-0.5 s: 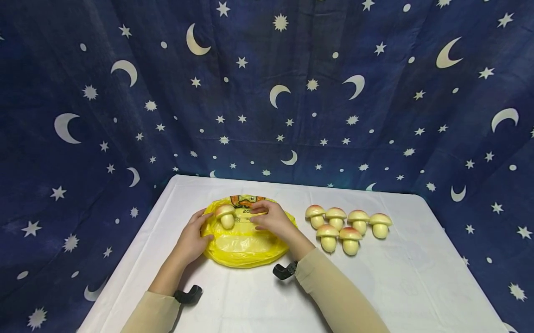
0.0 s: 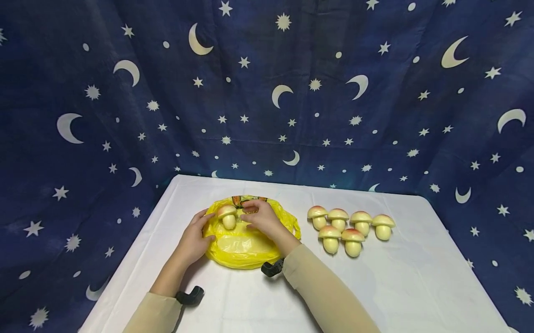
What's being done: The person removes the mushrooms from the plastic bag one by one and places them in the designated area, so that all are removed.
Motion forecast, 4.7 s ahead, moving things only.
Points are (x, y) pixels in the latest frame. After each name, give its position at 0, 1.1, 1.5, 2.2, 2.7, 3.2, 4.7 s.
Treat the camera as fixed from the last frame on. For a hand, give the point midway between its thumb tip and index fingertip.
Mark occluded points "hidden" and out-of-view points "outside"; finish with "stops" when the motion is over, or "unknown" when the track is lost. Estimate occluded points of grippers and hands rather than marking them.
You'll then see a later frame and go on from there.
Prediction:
toy mushroom with reddish cap: (227, 217) (227, 216) (230, 218) (242, 220) (258, 221) (276, 225) (352, 239)
right hand: (241, 212) (229, 209) (232, 210) (244, 213) (261, 215) (281, 218) (359, 232)

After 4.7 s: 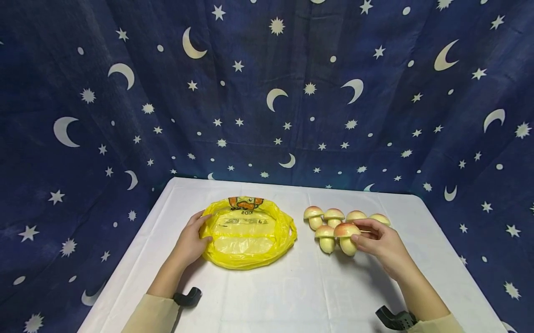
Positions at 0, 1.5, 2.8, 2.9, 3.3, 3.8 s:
toy mushroom with reddish cap: (347, 238) (373, 246) stops
right hand: (354, 231) (381, 240) stops

